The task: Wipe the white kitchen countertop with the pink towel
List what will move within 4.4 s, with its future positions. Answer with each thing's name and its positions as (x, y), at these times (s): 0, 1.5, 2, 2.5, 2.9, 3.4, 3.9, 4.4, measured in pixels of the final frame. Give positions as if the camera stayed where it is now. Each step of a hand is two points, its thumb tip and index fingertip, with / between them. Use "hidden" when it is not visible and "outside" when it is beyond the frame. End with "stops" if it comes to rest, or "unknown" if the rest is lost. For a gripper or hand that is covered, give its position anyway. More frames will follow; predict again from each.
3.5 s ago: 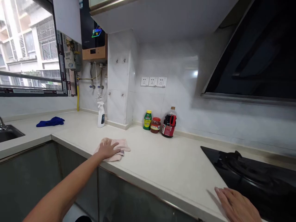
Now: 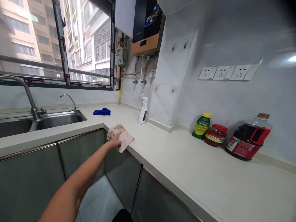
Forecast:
pink towel: (121, 137) (135, 151) (168, 181) outside outside (213, 213) outside hidden
left hand: (123, 140)/(120, 134) (131, 141)/(123, 141) unknown

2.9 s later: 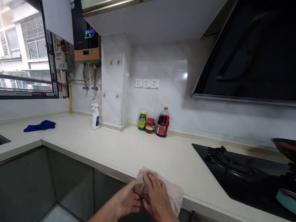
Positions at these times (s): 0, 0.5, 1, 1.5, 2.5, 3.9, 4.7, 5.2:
pink towel: (160, 190) (140, 180) (195, 202) outside (218, 210) (222, 194) (183, 149) (140, 151)
left hand: (141, 181)/(144, 189) (119, 154)/(119, 155) (118, 155)/(118, 156) (120, 155)/(119, 155) (120, 156)/(120, 156) (120, 158)/(120, 156) (119, 157)/(120, 151) (119, 154)/(119, 151)
right hand: (147, 200)/(143, 177) (129, 178)/(127, 168) (187, 208)/(180, 191) outside/(266, 217) (209, 220)/(197, 195) (205, 186)/(203, 174) (171, 145)/(175, 142) (132, 154)/(132, 145)

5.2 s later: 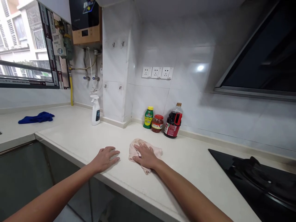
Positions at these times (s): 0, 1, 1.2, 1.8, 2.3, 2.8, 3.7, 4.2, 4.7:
pink towel: (144, 154) (189, 191) (168, 182) outside outside (195, 190) (213, 186) (174, 150) (138, 153)
left hand: (118, 158)/(119, 153) (119, 158)/(119, 155) (124, 162)/(123, 160) (123, 159)/(120, 155) (122, 161)/(120, 157) (122, 160)/(120, 156) (123, 163)/(122, 157) stops
right hand: (134, 157)/(135, 146) (172, 187)/(174, 173) (153, 181)/(156, 168) (223, 213)/(223, 201) (201, 219)/(199, 202) (174, 178)/(180, 170) (198, 177)/(199, 169) (162, 146)/(168, 142) (129, 156)/(130, 146)

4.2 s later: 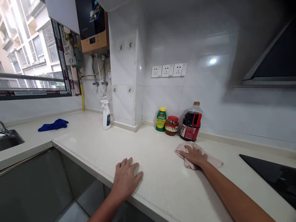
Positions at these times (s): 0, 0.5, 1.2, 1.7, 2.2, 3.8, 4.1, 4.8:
pink towel: (195, 156) (154, 160) (240, 183) (159, 178) (251, 209) outside outside (168, 211)
left hand: (140, 173)/(138, 166) (140, 171)/(138, 166) (140, 170)/(137, 164) (138, 166)/(135, 161) stops
right hand: (180, 151)/(186, 147) (144, 164)/(144, 152) (215, 171)/(220, 166) (145, 184)/(144, 166) (227, 200)/(223, 185) outside outside (155, 219)/(144, 196)

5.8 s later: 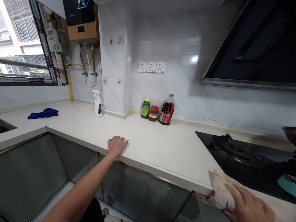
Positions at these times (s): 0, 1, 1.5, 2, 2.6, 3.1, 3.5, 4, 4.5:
pink towel: (240, 197) (201, 182) (217, 176) (172, 145) (146, 128) (127, 127) (130, 134) (170, 133) (124, 135)
left hand: (127, 140)/(124, 141) (126, 141)/(125, 141) (126, 142)/(125, 141) (126, 143)/(126, 142) (128, 143)/(128, 140) (127, 141)/(127, 139) (124, 142)/(125, 140) (125, 142)/(125, 138) (121, 140)/(121, 134)
right hand: (222, 202)/(219, 183) (193, 190)/(187, 169) (207, 164)/(215, 160) unknown

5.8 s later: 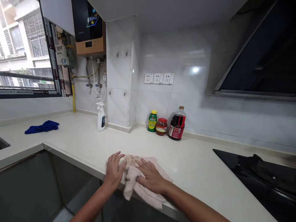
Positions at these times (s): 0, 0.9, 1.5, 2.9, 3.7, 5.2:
pink towel: (141, 178) (165, 178) (128, 183) hidden (191, 213) (232, 176)
left hand: (123, 160)/(124, 156) (106, 150)/(102, 150) (104, 149)/(102, 150) (106, 150)/(101, 150) (137, 165)/(135, 163) (136, 164)/(134, 164)
right hand: (136, 176)/(134, 165) (155, 172)/(156, 165) (110, 205)/(114, 179) unknown

